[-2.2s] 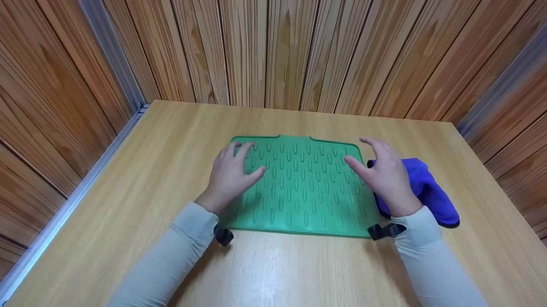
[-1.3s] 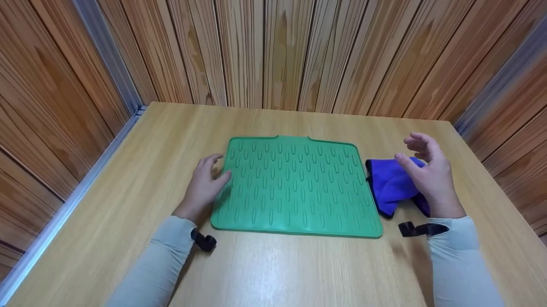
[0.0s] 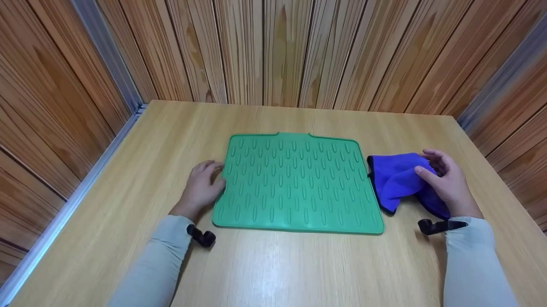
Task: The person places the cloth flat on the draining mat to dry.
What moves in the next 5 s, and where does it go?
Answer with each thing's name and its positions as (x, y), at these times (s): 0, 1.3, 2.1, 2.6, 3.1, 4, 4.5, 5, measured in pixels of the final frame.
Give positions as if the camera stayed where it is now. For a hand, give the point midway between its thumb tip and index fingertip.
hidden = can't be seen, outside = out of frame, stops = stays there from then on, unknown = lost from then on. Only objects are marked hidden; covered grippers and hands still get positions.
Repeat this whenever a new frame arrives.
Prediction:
blue cloth with black trim: (407, 177) (407, 177) (402, 174) (398, 173) (394, 172) (386, 171) (380, 171) (373, 171)
right hand: (423, 160) (421, 161) (421, 156) (418, 153) (411, 152) (403, 151) (393, 150) (383, 150)

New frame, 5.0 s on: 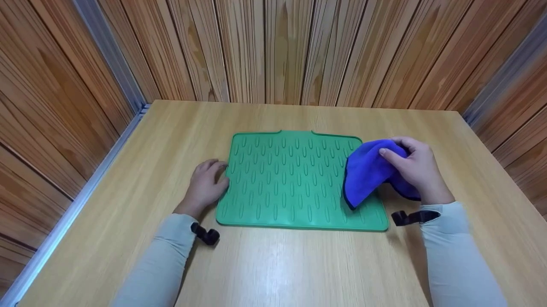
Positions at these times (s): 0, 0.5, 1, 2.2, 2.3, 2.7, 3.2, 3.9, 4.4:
blue cloth with black trim: (375, 167) (366, 167) (358, 165) (343, 165) (341, 165) (336, 165) (327, 163) (321, 165) (312, 170)
right hand: (387, 146) (377, 145) (370, 144) (351, 142) (350, 142) (345, 142) (336, 141) (329, 142) (321, 150)

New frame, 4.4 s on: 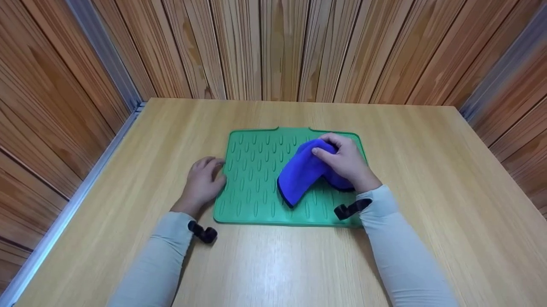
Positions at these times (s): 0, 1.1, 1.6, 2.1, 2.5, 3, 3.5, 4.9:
left hand: (228, 167) (227, 167) (228, 168) (228, 168) (240, 172) (260, 179) (281, 186) (289, 187)
right hand: (318, 146) (312, 158) (314, 158) (318, 157) (331, 157) (347, 167) (347, 173) (344, 171)

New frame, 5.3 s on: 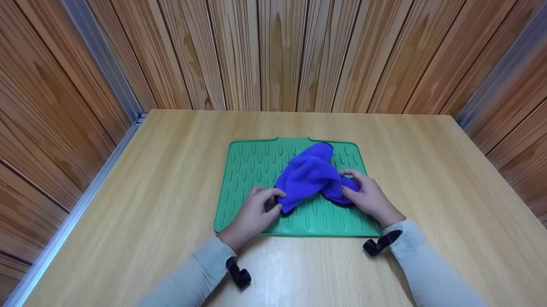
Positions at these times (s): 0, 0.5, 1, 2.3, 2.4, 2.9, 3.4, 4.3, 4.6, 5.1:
blue cloth with black trim: (312, 177) (311, 183) (311, 186) (302, 193) stops
left hand: (287, 202) (260, 190) (271, 200) (252, 206) (252, 207) (256, 193) (263, 187) (257, 183) (272, 173) (279, 172)
right hand: (344, 182) (354, 181) (356, 193) (354, 206) (354, 206) (351, 191) (341, 181) (339, 180) (325, 174) (322, 178)

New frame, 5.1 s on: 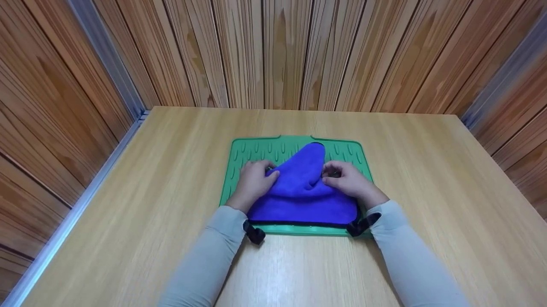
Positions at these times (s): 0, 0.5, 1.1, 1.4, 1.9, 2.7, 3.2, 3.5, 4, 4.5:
left hand: (282, 169) (280, 170) (270, 171) (275, 165) (286, 166) (279, 160) (276, 159) (276, 162) (285, 167) (292, 170)
right hand: (325, 176) (325, 175) (340, 166) (338, 160) (328, 160) (332, 157) (338, 156) (338, 161) (327, 165) (322, 167)

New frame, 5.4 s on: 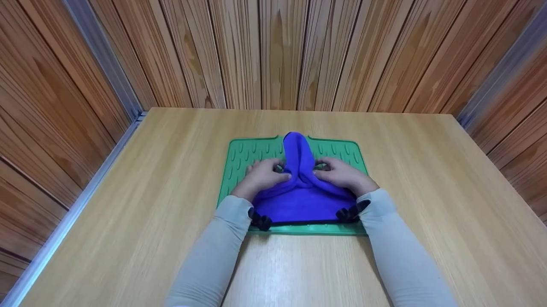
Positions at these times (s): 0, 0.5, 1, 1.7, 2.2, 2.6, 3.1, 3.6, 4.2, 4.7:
left hand: (293, 172) (292, 172) (291, 172) (292, 171) (292, 171) (291, 172) (287, 172) (285, 171) (282, 170) (274, 165)
right hand: (316, 168) (321, 166) (342, 157) (337, 159) (336, 158) (335, 158) (337, 160) stops

